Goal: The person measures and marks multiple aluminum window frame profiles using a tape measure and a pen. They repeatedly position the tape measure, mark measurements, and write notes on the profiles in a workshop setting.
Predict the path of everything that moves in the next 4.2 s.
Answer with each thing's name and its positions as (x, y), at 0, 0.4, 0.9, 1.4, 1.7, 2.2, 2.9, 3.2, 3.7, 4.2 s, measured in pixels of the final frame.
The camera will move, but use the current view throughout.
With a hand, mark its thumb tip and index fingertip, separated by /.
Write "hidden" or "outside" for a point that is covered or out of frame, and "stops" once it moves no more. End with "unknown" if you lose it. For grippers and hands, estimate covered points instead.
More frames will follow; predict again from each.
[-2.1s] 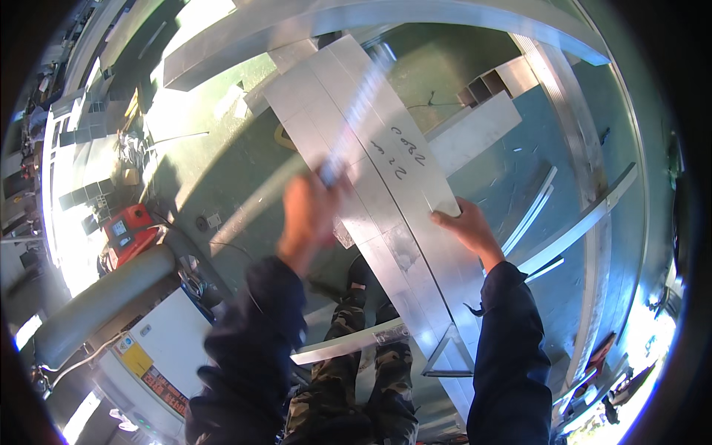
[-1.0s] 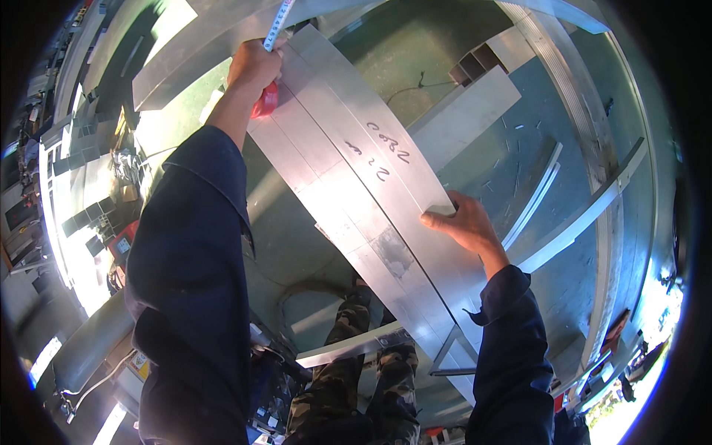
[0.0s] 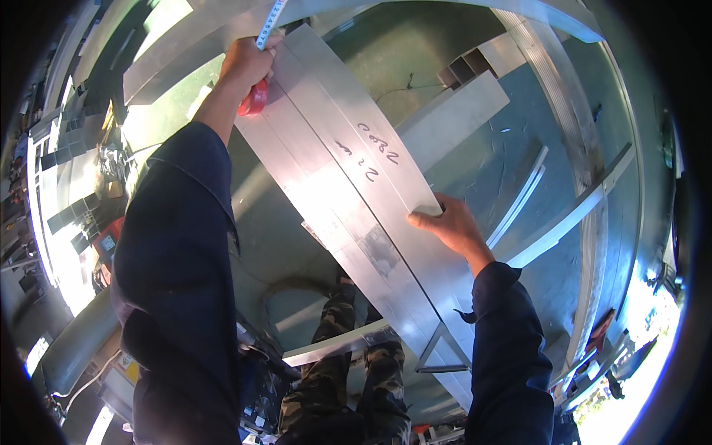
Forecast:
red tape measure: (254, 98) (230, 115) (246, 117) stops
left hand: (269, 50)/(279, 39) (243, 64)/(253, 55) (253, 66)/(259, 57) stops
right hand: (409, 219)/(420, 204) (411, 220)/(423, 204) (412, 218)/(411, 184) (411, 213)/(408, 181) (411, 213)/(411, 182) (411, 213)/(410, 182) (412, 213)/(410, 181) (412, 215)/(410, 181) (411, 214)/(412, 185) (409, 212)/(415, 192)

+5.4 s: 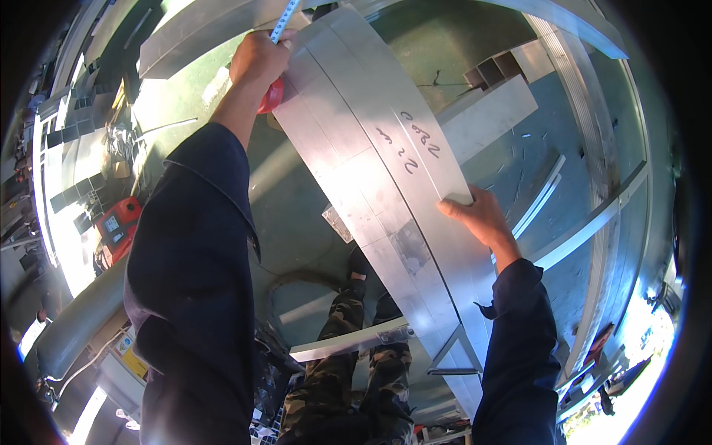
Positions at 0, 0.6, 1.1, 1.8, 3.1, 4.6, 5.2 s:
red tape measure: (271, 96) (269, 95) (269, 97) (273, 98) (281, 75) hidden hidden
aluminum profile marked 2800: (443, 175) (441, 175) (437, 176) (442, 178) (436, 176) (436, 274) (441, 285)
left hand: (285, 42)/(291, 37) (283, 42)/(289, 33) (284, 42)/(288, 38) (284, 45)/(289, 37) (295, 31)/(313, 18) (422, 350)/(418, 344) (414, 333)/(406, 332)
right hand: (440, 205)/(447, 195) (440, 205)/(447, 194) (437, 204)/(445, 194) (438, 205)/(444, 194) (435, 205)/(443, 192) (490, 355)/(494, 345) (484, 353)/(493, 341)

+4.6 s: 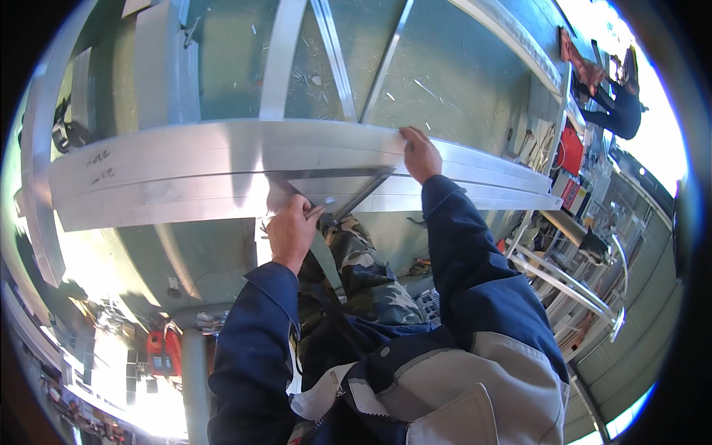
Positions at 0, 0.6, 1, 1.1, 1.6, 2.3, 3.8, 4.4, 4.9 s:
red tape measure: hidden hidden hidden hidden (250, 212) (286, 218) hidden hidden hidden
thin marking pen: hidden hidden hidden hidden hidden (299, 170) (486, 247) hidden hidden
aluminum profile marked 2800: (323, 133) (332, 136) (344, 137) (323, 128) (454, 132) stops
left hand: (316, 207)/(302, 208) (300, 202)/(288, 209) (295, 197)/(284, 203) (291, 194)/(280, 202) (277, 159)/(265, 161) (309, 161)/(297, 171) (499, 237)/(482, 229) (518, 243)/(507, 235) (528, 227)/(516, 223)
right hand: (409, 142)/(401, 130) (397, 147)/(390, 130) (389, 150)/(386, 129) (384, 149)/(381, 129) (401, 174)/(407, 161) (402, 219)/(395, 211) (495, 246)/(487, 240) (515, 244)/(508, 241) (528, 228)/(524, 228)

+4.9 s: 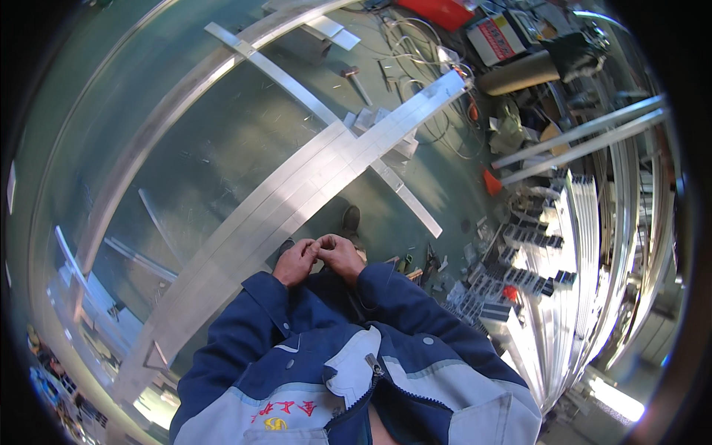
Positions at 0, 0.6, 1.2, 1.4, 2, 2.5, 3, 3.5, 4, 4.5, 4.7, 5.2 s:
red tape measure: hidden (310, 203) (307, 177) (309, 176) stops
thin marking pen: hidden (363, 155) (350, 138) (350, 139) (354, 138) stops
left hand: (314, 244)/(313, 247) (315, 196)/(312, 200) (311, 174)/(309, 176) (312, 175)/(309, 175) (310, 174)/(309, 173) (311, 173)/(308, 174) (311, 174)/(309, 173) (310, 174)/(309, 173) (310, 173)/(308, 174) (310, 173)/(308, 174) (309, 173)/(307, 174) (316, 175)/(313, 176)
right hand: (310, 249)/(313, 248) (352, 161)/(353, 163) (343, 143)/(345, 143) (343, 142)/(345, 141) (345, 142)/(346, 139) (345, 143)/(349, 140) (346, 144)/(349, 141) (345, 143)/(349, 141) (345, 143)/(348, 140) (345, 143)/(348, 141) (345, 143)/(347, 140) (349, 136)/(350, 133)

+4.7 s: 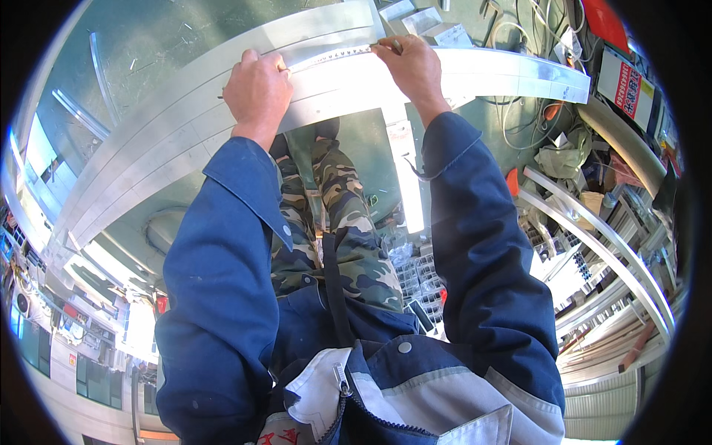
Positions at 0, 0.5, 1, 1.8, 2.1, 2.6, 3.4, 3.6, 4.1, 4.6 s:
red tape measure: (280, 72) (286, 78) (265, 201) (248, 273) (231, 276) (215, 287) (176, 316) (162, 315) (139, 321) (131, 318)
thin marking pen: (396, 47) (402, 47) (386, 114) hidden hidden hidden hidden hidden hidden hidden
left hand: (282, 69)/(277, 71) (290, 78)/(284, 79) (271, 193)/(269, 199) (233, 258)/(239, 256) (214, 266)/(219, 264) (201, 284)/(206, 279) (166, 314)/(168, 311) (153, 313)/(155, 310) (133, 318)/(134, 315) (125, 314)/(127, 313)
right hand: (372, 47)/(381, 44) (386, 43)/(392, 37) (373, 110)/(372, 106) (329, 165)/(332, 158) (259, 182)/(264, 172) (177, 191)/(190, 183) (122, 269)/(126, 261) (122, 267)/(126, 261) (105, 276)/(110, 271) (109, 287)/(112, 281)

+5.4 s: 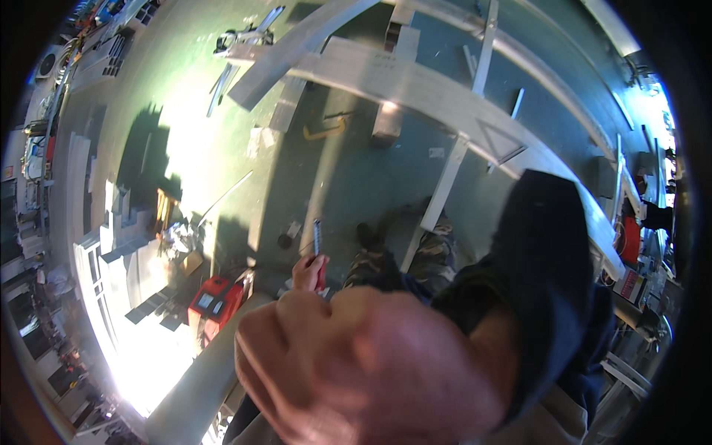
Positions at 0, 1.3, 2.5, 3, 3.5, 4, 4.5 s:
red tape measure: (320, 274) (319, 188) (316, 83) (324, 94) (321, 73) stops
thin marking pen: hidden hidden (389, 71) (404, 102) hidden hidden hidden
aluminum profile marked 2800: (478, 102) (478, 102) (478, 102) (478, 102) (478, 102) (386, 106) (388, 107)
left hand: (319, 256)/(321, 257) (316, 171)/(320, 173) (318, 68)/(324, 73) (324, 79)/(327, 82) (322, 71)/(321, 71) stops
right hand: (307, 382)/(322, 350) (439, 147)/(440, 152) (388, 73)/(391, 71) (396, 101)/(397, 100) (391, 68)/(396, 60) (383, 75)/(379, 73) (383, 75)/(380, 74)

